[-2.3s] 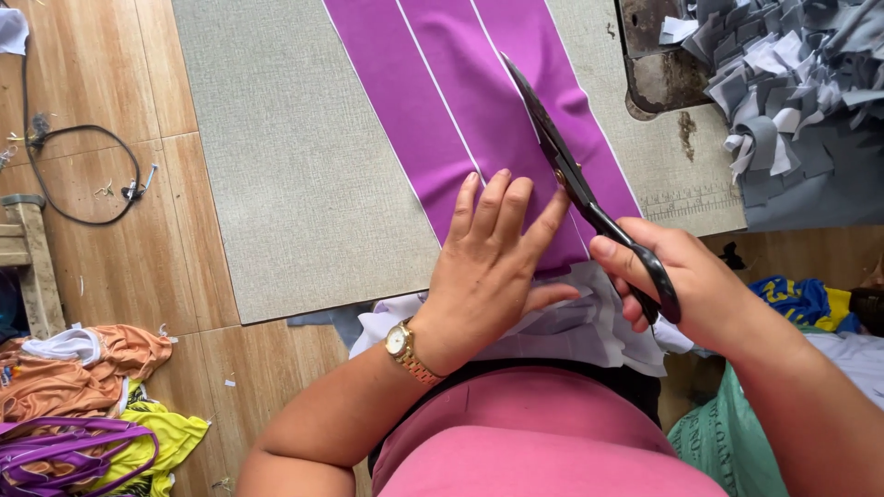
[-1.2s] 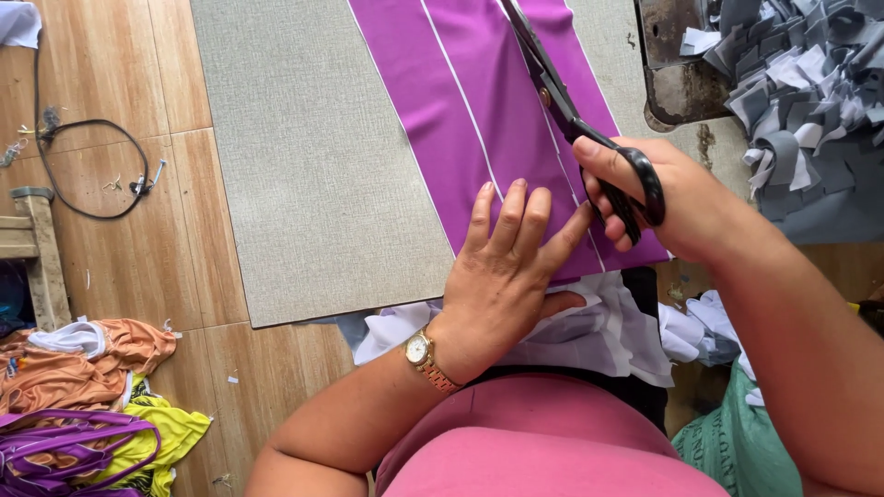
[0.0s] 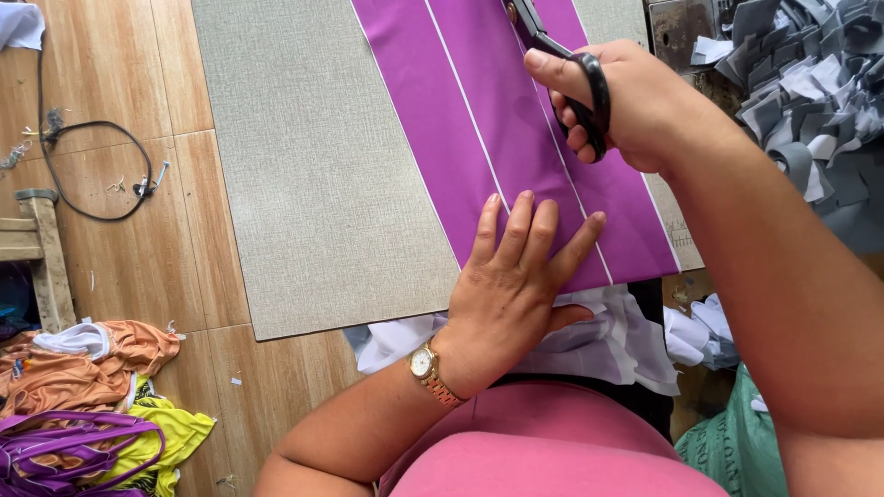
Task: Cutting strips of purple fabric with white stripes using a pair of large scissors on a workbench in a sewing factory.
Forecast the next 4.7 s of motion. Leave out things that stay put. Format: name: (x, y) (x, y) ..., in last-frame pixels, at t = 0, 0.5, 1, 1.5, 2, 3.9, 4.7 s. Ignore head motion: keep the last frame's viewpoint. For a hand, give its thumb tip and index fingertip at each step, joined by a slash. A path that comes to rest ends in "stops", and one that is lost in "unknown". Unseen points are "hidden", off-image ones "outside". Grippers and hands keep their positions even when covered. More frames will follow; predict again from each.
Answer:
large black scissors: (525, 19) (563, 24) (576, 33) (808, 209) (577, 262) (682, 232) (662, 342)
purple fabric with white stripes: (500, 135) (502, 128) (509, 141) (518, 175) (516, 221) (488, 83) (542, 152)
narrow purple fabric strip: hidden hidden hidden (714, 241) (556, 396) hidden hidden
left hand: (597, 318)/(599, 216) (595, 321)/(599, 216) (597, 312)/(595, 212) (552, 210)/(541, 136) (558, 362)/(569, 359) outside (546, 234)/(535, 179)
right hand: (526, 53)/(558, 105) outside/(546, 43) (530, 88)/(599, 75) (757, 295)/(782, 260) (594, 394)/(594, 367) (707, 327)/(705, 330) (713, 427)/(673, 424)

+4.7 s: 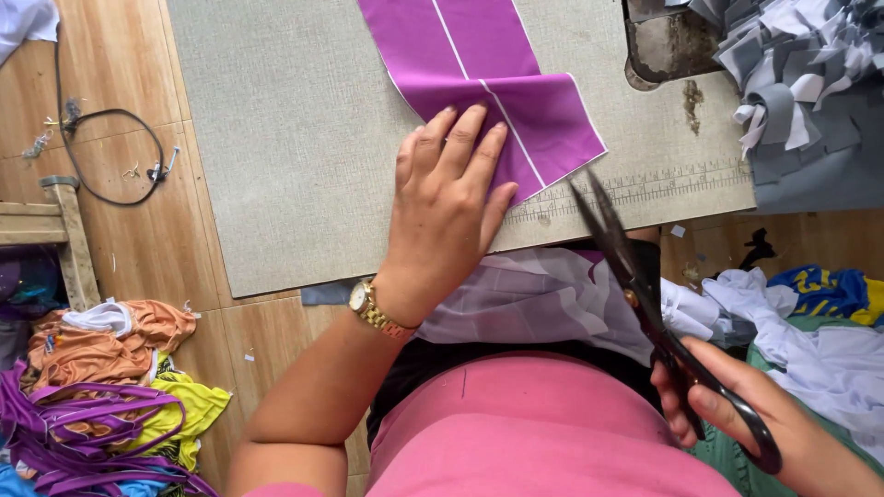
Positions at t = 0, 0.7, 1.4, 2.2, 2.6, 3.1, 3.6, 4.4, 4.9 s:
large black scissors: (641, 301) (610, 293) (602, 279) (595, 248) (591, 231) (593, 234) (595, 216) (571, 187) (580, 188)
purple fabric with white stripes: (481, 86) (491, 100) (496, 101) (492, 103) (492, 104) (490, 108) (498, 108) (495, 113) (480, 109)
left hand: (513, 187)/(500, 129) (521, 221)/(485, 177) (530, 226)/(489, 184) (560, 264)/(547, 211) (564, 274)/(563, 212) (559, 272)/(577, 231) (583, 319)/(593, 234) (589, 326)/(602, 260) (578, 284)/(570, 190)
right hand: (687, 383)/(652, 383) (639, 385)/(639, 385) (628, 370)/(647, 381) (632, 334)/(653, 353) (629, 311)/(653, 336) (623, 317)/(661, 338) (630, 292)/(660, 314) (604, 273)/(630, 293) (617, 249)/(657, 287)

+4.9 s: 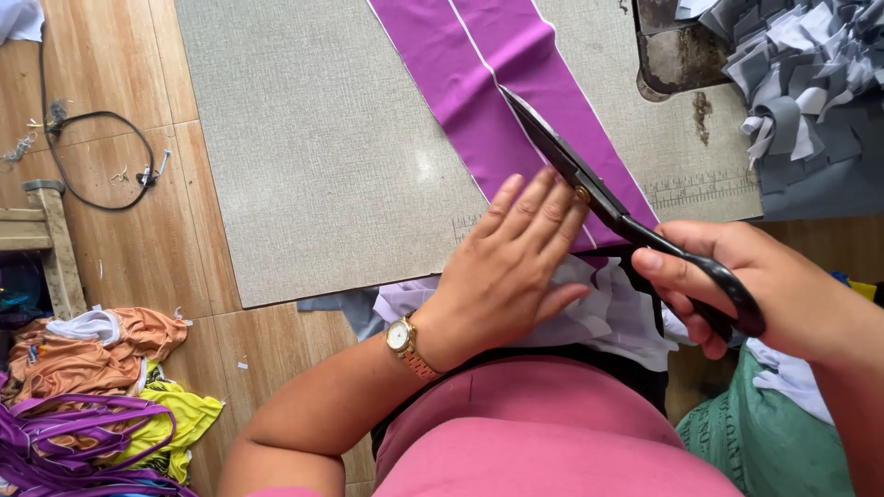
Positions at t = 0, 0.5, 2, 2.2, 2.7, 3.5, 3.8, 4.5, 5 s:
large black scissors: (595, 197) (592, 209) (575, 186) (568, 164) (562, 141) (522, 80) (530, 71) (535, 106) (513, 73)
purple fabric with white stripes: (511, 121) (517, 125) (516, 124) (515, 125) (514, 123) (507, 120) (533, 125) (509, 123) (514, 126)
left hand: (595, 293)/(587, 200) (620, 355)/(613, 251) (620, 348)/(603, 238) (622, 361)/(608, 246) (622, 368)/(612, 254) (625, 364)/(624, 252) (559, 200)/(540, 112) (606, 302)/(575, 186) (611, 329)/(592, 210)
right hand: (634, 258)/(674, 295) (621, 289)/(647, 307) (602, 254)/(627, 278) (594, 225)/(613, 259) (584, 190)/(604, 233) (530, 131)/(579, 165) (543, 109)/(590, 155) (545, 152)/(580, 193) (523, 115)/(563, 163)

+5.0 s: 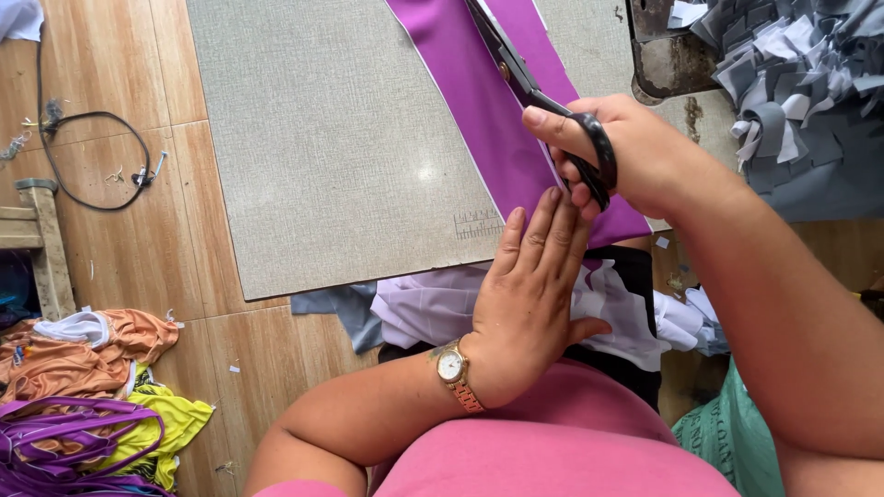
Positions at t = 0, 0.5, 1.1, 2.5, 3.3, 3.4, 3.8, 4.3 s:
large black scissors: (515, 73) (504, 47) (503, 32) (517, 6) (660, 88) (665, 96) (647, 127) (675, 128)
purple fabric with white stripes: (514, 127) (514, 127) (505, 106) (524, 113) (544, 188) (526, 187) (150, 241) (180, 327)
left hand: (606, 326)/(589, 209) (611, 335)/(597, 214) (592, 226)/(549, 130) (607, 275)/(565, 155) (485, 123)/(486, 123) (431, 117)/(458, 106) (124, 150)/(119, 164) (125, 264)/(145, 267)
right hand: (524, 114)/(562, 161) (509, 83)/(549, 124) (497, 57)/(528, 116) outside/(496, 29) (604, 91)/(653, 86) (612, 101)/(681, 102) (645, 135)/(671, 104) (503, 268)/(507, 257)

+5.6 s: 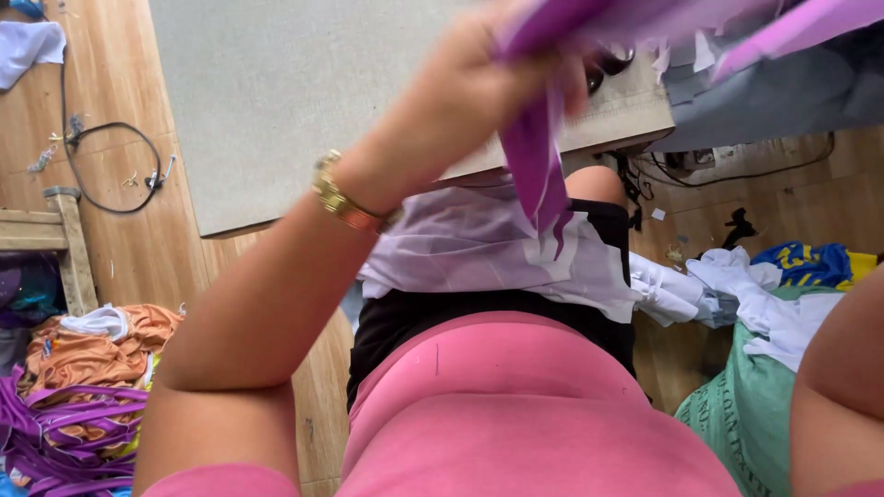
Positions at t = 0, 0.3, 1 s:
purple fabric with white stripes: (541, 97) (559, 72) hidden
left hand: (559, 100)/(585, 93) outside (546, 72)/(552, 63)

